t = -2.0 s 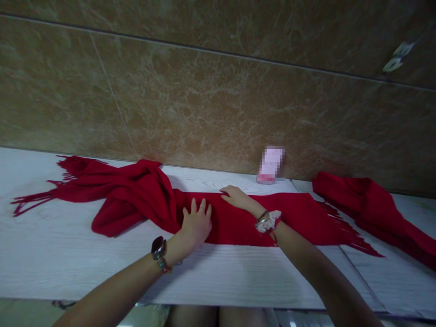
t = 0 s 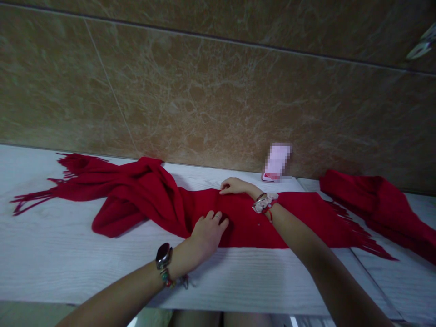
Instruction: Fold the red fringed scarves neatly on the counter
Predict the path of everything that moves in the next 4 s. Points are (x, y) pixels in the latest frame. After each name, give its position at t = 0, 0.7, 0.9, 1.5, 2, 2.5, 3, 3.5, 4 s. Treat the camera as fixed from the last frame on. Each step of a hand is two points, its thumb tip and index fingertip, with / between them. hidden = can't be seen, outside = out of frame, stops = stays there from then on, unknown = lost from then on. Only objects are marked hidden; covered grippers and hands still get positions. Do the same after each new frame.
wide red fringed scarf: (206, 213) (210, 218) (210, 218) (210, 218) (212, 216) (214, 213) (218, 214) (230, 204) (262, 201)
left hand: (215, 228)/(227, 221) (218, 216)/(215, 202) (216, 213)/(207, 198) (219, 210)/(217, 197) (222, 201)/(222, 196) (225, 193)/(225, 194) (231, 194)/(232, 193) (250, 184)/(254, 181) (297, 172)/(306, 170)
right hand: (222, 195)/(219, 194) (228, 210)/(227, 195) (226, 215)/(226, 199) (236, 214)/(238, 197) (235, 243)/(225, 237) (236, 235)/(234, 236) (241, 239)/(239, 240) (267, 234)/(261, 234) (359, 231)/(336, 223)

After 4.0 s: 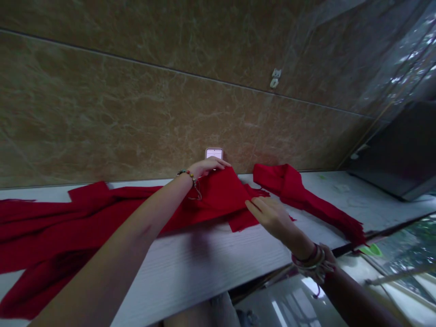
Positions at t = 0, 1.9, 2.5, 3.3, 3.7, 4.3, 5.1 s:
wide red fringed scarf: (194, 202) (180, 215) (178, 214) (163, 217) (165, 215) (174, 215) (182, 215)
narrow crumpled red scarf: (48, 282) (48, 282) (75, 255) (23, 235) outside outside outside
right hand: (252, 206)/(244, 205) (226, 206)/(222, 191) (211, 211)/(215, 194) (166, 224)/(164, 206) (171, 221)/(170, 204) (179, 203)/(180, 191) (200, 202)/(198, 192)

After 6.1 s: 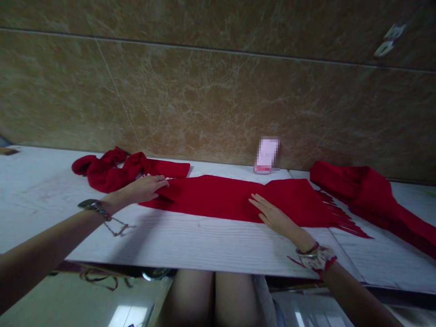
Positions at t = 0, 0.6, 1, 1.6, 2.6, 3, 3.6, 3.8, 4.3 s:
left hand: (156, 193)/(169, 186) (163, 189)/(165, 186) (145, 173)/(150, 170) (146, 174)/(151, 169) (139, 200)/(150, 202) (137, 205)/(149, 210) (180, 211)/(188, 206) (193, 220)/(205, 208) (196, 221)/(202, 217)
right hand: (260, 213)/(246, 204) (253, 214)/(240, 206) (241, 214)/(231, 208) (243, 213)/(232, 209) (245, 210)/(234, 208) (244, 216)/(234, 216) (243, 220)/(235, 222) stops

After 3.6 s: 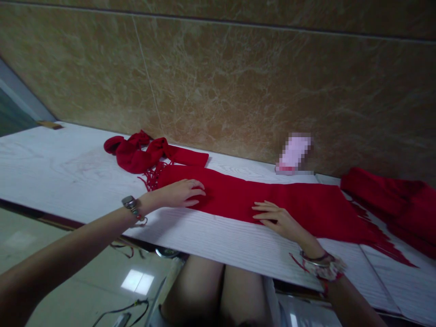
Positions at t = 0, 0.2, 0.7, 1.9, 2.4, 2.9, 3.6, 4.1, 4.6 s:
left hand: (197, 200)/(204, 196) (209, 211)/(221, 201) (212, 212)/(217, 209) (211, 211)/(214, 212) (213, 215)/(223, 203) (238, 200)/(244, 191) (235, 199)/(241, 191) (251, 210)/(257, 200) (268, 228)/(280, 224)
right hand: (260, 219)/(251, 220) (260, 220)/(251, 220) (259, 219)/(252, 219) (259, 221)/(253, 222) (264, 219)/(254, 222) (278, 219)/(261, 205) (293, 230)/(276, 223) (309, 228)/(293, 216) (315, 235)/(304, 229)

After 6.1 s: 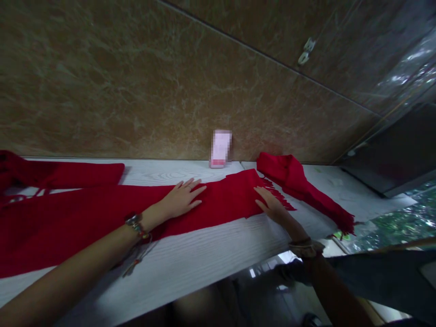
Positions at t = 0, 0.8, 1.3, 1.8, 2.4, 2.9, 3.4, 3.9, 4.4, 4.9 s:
left hand: (201, 205)/(205, 192) (193, 201)/(191, 183) (180, 193)/(183, 189) (177, 188)/(178, 187) (182, 186)/(187, 184) (194, 195)/(198, 185) (198, 199)/(201, 188) stops
right hand: (258, 202)/(252, 193) (225, 178)/(222, 179) (229, 178)/(225, 178) (230, 177)/(227, 180) (226, 175)/(224, 178) (233, 176)/(231, 170) (227, 182)/(224, 173) (244, 175)/(241, 166) (251, 179)/(244, 177) (252, 182)/(244, 184)

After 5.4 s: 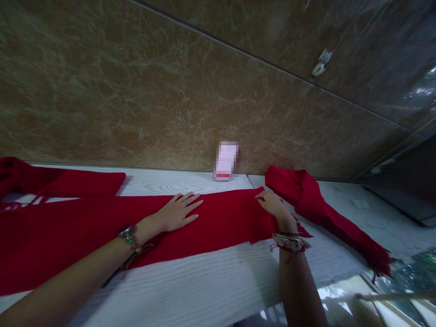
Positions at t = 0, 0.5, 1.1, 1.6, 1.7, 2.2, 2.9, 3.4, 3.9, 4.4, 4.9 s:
right hand: (258, 199)/(250, 198) (253, 198)/(246, 200) (249, 201)/(241, 200) (249, 220)/(242, 210) (247, 228)/(239, 211) (243, 235)/(236, 226) (260, 232)/(248, 228) (272, 237)/(255, 230) (248, 204)/(244, 193) (241, 201)/(238, 189) (208, 233)/(202, 216)

